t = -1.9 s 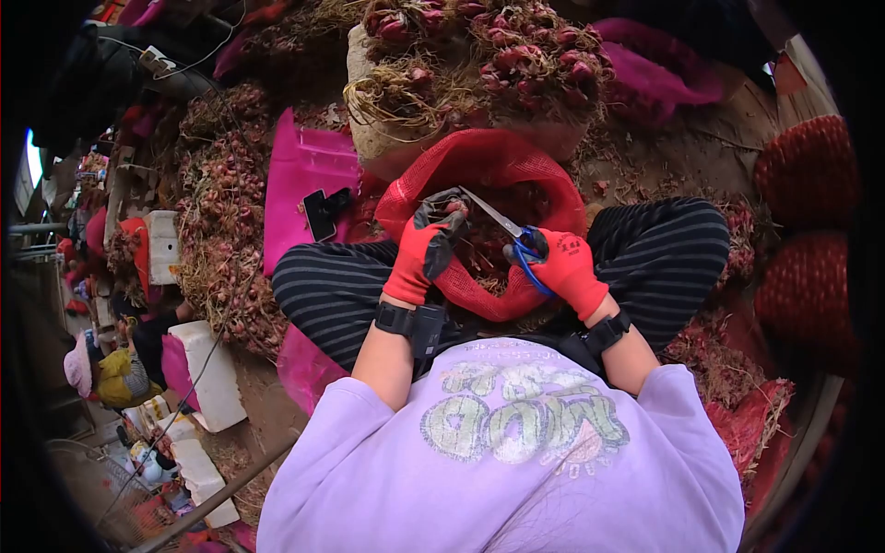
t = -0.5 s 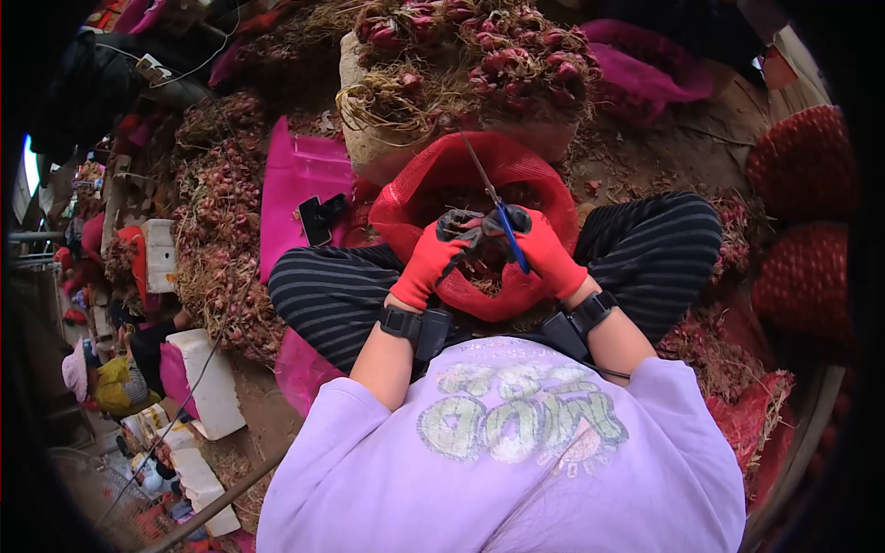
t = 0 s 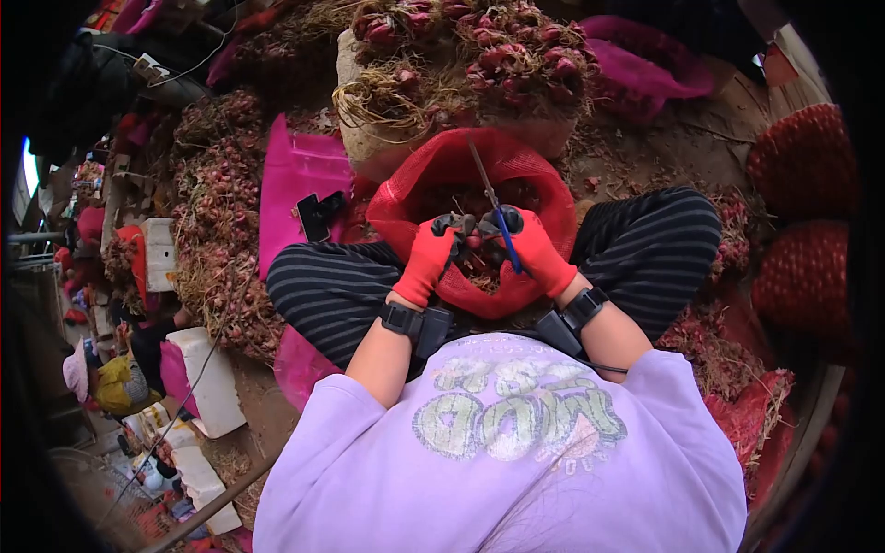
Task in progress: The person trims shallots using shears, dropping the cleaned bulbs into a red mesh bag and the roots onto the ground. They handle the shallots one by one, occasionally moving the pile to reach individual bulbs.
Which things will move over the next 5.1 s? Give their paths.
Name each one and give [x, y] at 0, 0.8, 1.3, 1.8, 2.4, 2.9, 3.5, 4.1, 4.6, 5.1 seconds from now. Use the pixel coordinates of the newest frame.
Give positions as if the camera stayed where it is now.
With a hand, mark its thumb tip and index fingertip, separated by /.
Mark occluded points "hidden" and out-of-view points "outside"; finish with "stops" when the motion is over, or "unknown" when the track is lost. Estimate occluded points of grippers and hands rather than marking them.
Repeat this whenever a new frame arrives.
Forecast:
blue-handled shears: [495, 203] [505, 202] [506, 201] [528, 186] [511, 202] [517, 199] [519, 200] [497, 214] [526, 193] [522, 188]
small red shallot cluster with dry stems: [474, 235] [477, 222] [476, 227] [493, 203] [477, 227] [482, 225] [490, 218] [474, 233] [487, 214] [484, 213]
left hand: [460, 223]/[470, 227] [448, 207]/[467, 227] [458, 225]/[468, 225] [485, 254]/[484, 242] [462, 229]/[467, 221] [474, 229]/[478, 229] [469, 220]/[475, 219] [486, 258]/[479, 237] [483, 241]/[476, 216] [478, 239]/[483, 233]
right hand: [484, 233]/[484, 220] [499, 214]/[487, 218] [492, 217]/[487, 219] [511, 206]/[509, 202] [497, 224]/[488, 220] [497, 220]/[494, 218] [501, 218]/[494, 224] [485, 239]/[481, 220] [514, 213]/[502, 209] [504, 210]/[497, 202]

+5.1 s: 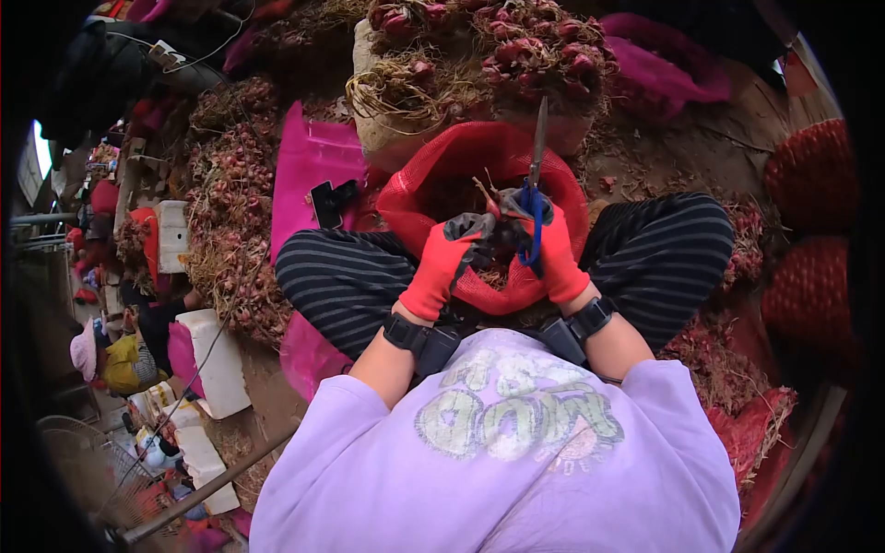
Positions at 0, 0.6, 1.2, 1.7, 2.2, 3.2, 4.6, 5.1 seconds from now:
blue-handled shears: [532, 185] [541, 189] [514, 202] [495, 222] [531, 198] [504, 224] [538, 193] [545, 98]
small red shallot cluster with dry stems: [492, 209] [496, 221] [474, 221] [472, 233] [470, 237] [473, 239] hidden hidden
left hand: [485, 234]/[491, 229] [475, 223]/[493, 221] [476, 235]/[473, 208] [477, 244]/[476, 224] [469, 243]/[476, 233] [475, 259]/[473, 230] [318, 349]/[316, 343] [329, 145]/[332, 135]
right hand: [513, 206]/[507, 198] [509, 215]/[504, 197] [493, 234]/[492, 217] [493, 237]/[496, 220] [513, 225]/[507, 217] [491, 250]/[488, 240] [526, 207]/[515, 199] [553, 124]/[569, 101]

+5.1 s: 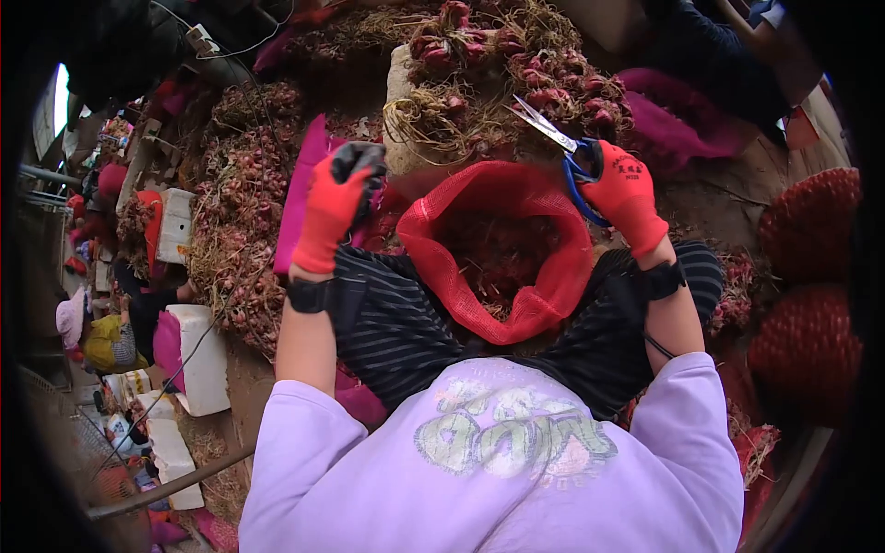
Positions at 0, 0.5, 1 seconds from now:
blue-handled shears: [570, 148] [545, 171] [551, 159]
left hand: [372, 162]/[374, 154] [480, 148]/[469, 115] [447, 154]/[463, 139]
right hand: [574, 172]/[591, 153] [562, 198]/[573, 177] [547, 186]/[549, 172]

